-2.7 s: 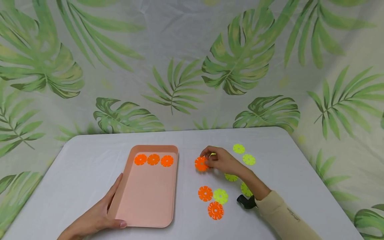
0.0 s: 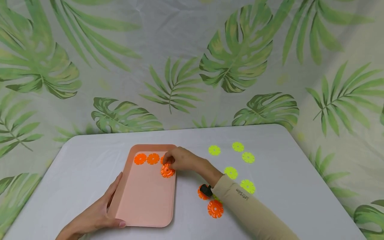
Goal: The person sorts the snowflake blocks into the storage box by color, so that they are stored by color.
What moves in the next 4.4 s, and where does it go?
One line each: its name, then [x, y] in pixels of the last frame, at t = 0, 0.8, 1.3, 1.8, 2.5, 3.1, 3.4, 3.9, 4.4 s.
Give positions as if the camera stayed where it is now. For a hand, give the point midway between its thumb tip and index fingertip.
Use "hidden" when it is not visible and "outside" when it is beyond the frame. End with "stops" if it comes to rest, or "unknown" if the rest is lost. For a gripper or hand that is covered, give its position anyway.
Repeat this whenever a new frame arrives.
orange snowflake block: [203, 193] [203, 193] [203, 193] [203, 193] [203, 193] [205, 192] [204, 191] [205, 191] [201, 183]
right hand: [171, 166] [170, 164] [180, 156] [192, 166] [201, 179] [206, 189] [207, 190] [209, 190] [202, 180]

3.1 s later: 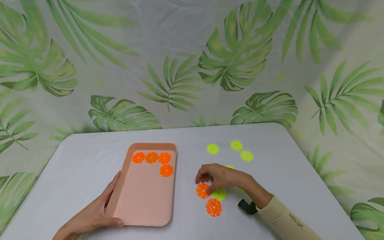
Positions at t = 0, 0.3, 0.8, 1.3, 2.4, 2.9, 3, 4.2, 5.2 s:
orange snowflake block: [203, 191] [203, 190] [204, 190] [200, 181] [178, 163] [165, 160] [162, 161] [151, 167] [150, 171]
right hand: [205, 188] [206, 189] [207, 188] [201, 178] [181, 160] [170, 156] [167, 157] [156, 163] [158, 160]

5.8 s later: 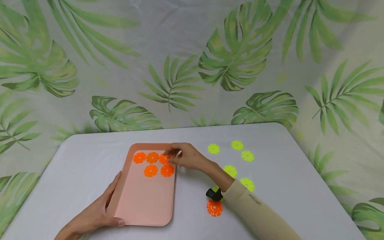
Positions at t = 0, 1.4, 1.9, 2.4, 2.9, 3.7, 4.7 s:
orange snowflake block: [214, 207] [214, 207] [214, 207] [214, 207] [212, 209] [206, 194] [180, 165]
right hand: [170, 158] [199, 171] [208, 185] [214, 202] [216, 205] [206, 190] [183, 161]

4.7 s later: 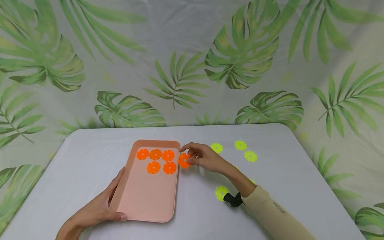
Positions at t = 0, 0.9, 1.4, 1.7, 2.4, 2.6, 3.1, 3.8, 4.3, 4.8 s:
orange snowflake block: [185, 161] [164, 154] [153, 157] [147, 159] [143, 165] stops
right hand: [187, 157] [169, 152] [159, 154] [153, 156] [148, 161] [149, 162] [150, 159] [176, 142] [201, 139] [217, 140]

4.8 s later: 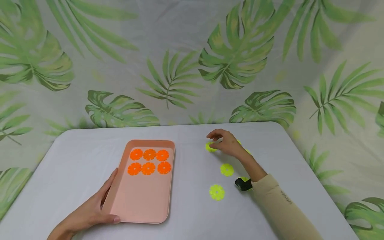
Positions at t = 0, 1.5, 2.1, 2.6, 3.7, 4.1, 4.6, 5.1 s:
yellow-green snowflake block: [211, 147] [205, 148] [190, 150] [179, 154] [163, 171] [161, 179] [163, 181] [161, 186]
right hand: [211, 141] [208, 146] [193, 148] [183, 152] [166, 168] [164, 176] [165, 177] [166, 172]

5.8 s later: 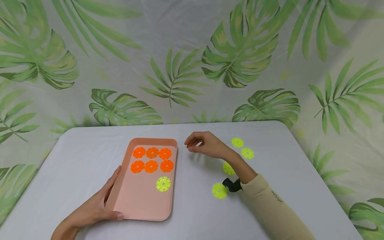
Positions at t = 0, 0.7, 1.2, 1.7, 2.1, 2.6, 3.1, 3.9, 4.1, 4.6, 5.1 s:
yellow-green snowflake block: [238, 142] [238, 142] [238, 142] [238, 142] [238, 142] [238, 143] [236, 142] [217, 144] [212, 145] [198, 149] [184, 151]
right hand: [190, 148] [218, 138] [228, 137] [234, 140] [236, 140] [237, 142] [235, 140] [219, 142] [214, 142] [200, 145] [188, 147]

